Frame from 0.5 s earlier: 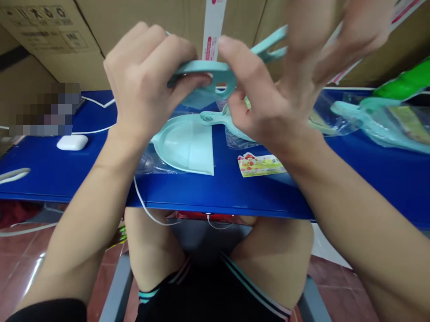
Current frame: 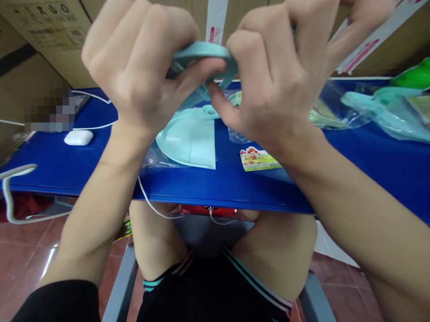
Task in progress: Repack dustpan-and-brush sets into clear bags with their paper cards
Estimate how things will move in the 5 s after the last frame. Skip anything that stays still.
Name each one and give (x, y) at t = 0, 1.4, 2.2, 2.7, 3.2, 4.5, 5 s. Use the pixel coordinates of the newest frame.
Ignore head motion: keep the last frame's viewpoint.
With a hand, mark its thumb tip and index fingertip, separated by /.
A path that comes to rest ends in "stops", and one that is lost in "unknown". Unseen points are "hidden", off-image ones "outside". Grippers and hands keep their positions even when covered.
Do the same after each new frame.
teal hand brush with blue bristles: (205, 61) (211, 73) (217, 70) (226, 68) (229, 67) (235, 68) (238, 65)
left hand: (212, 71)/(193, 46) (206, 89)/(171, 102) unknown
right hand: (210, 67)/(213, 59) (230, 66)/(247, 62) (240, 64)/(239, 64) (243, 52)/(246, 66) (251, 42)/(253, 60) unknown

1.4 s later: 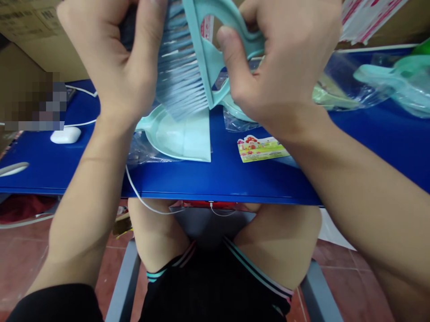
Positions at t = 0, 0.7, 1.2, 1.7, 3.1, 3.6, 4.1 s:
teal hand brush with blue bristles: (198, 49) (206, 45) (215, 40) (219, 39) (225, 39) (229, 34) (231, 34)
right hand: (219, 37)/(243, 33) (230, 30)/(232, 36) (235, 16)/(240, 37) (244, 1)/(249, 29) unknown

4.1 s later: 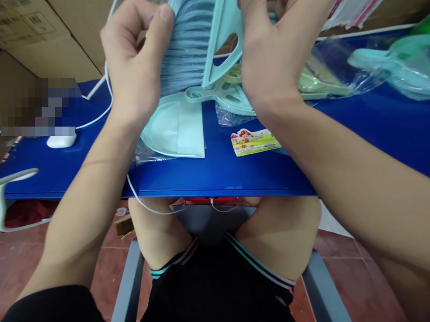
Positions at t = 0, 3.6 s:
teal hand brush with blue bristles: (214, 27) (238, 15)
left hand: (172, 6)/(163, 45) (196, 60)/(186, 74)
right hand: outside/(262, 28) outside/(304, 1)

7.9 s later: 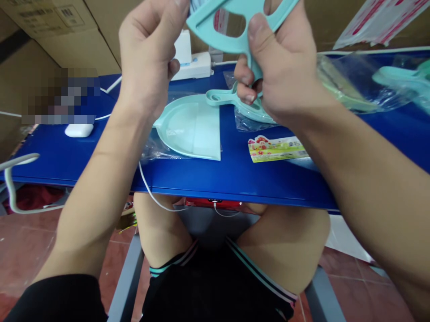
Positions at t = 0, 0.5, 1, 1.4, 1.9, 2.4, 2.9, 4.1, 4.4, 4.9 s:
teal hand brush with blue bristles: (232, 7) (225, 9) (220, 18) (219, 23) (220, 25) (220, 29) (226, 26) (234, 9) stops
left hand: outside/(177, 33) outside/(165, 35) outside/(164, 33) outside/(157, 38) (161, 4)/(157, 31) (170, 9)/(160, 40) (193, 23)/(163, 41) (186, 18)/(155, 34) (181, 21)/(153, 32) (187, 24)/(152, 30)
right hand: (238, 29)/(255, 28) (221, 45)/(241, 37) (228, 48)/(243, 44) (225, 54)/(240, 45) (224, 54)/(234, 44) (223, 60)/(235, 50) (226, 60)/(244, 50) (222, 51)/(241, 54) (218, 46)/(239, 56) (223, 53)/(243, 52)

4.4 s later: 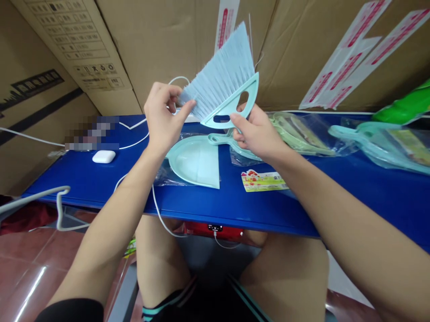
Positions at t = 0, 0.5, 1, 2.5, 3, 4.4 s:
left hand: (197, 100)/(177, 102) (200, 102)/(177, 102) (202, 104)/(177, 99) (179, 103)/(179, 99) (179, 103)/(178, 100) (183, 105)/(177, 101)

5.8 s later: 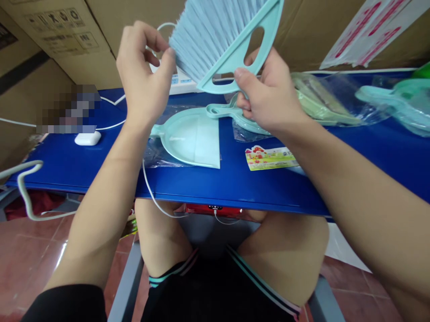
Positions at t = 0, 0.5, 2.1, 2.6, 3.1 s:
teal hand brush with blue bristles: (236, 38) outside (296, 45) (322, 13) outside
teal dustpan: (192, 138) (192, 138) hidden outside outside
right hand: (221, 73)/(245, 70) (263, 70)/(301, 23) (316, 24)/(291, 38) unknown

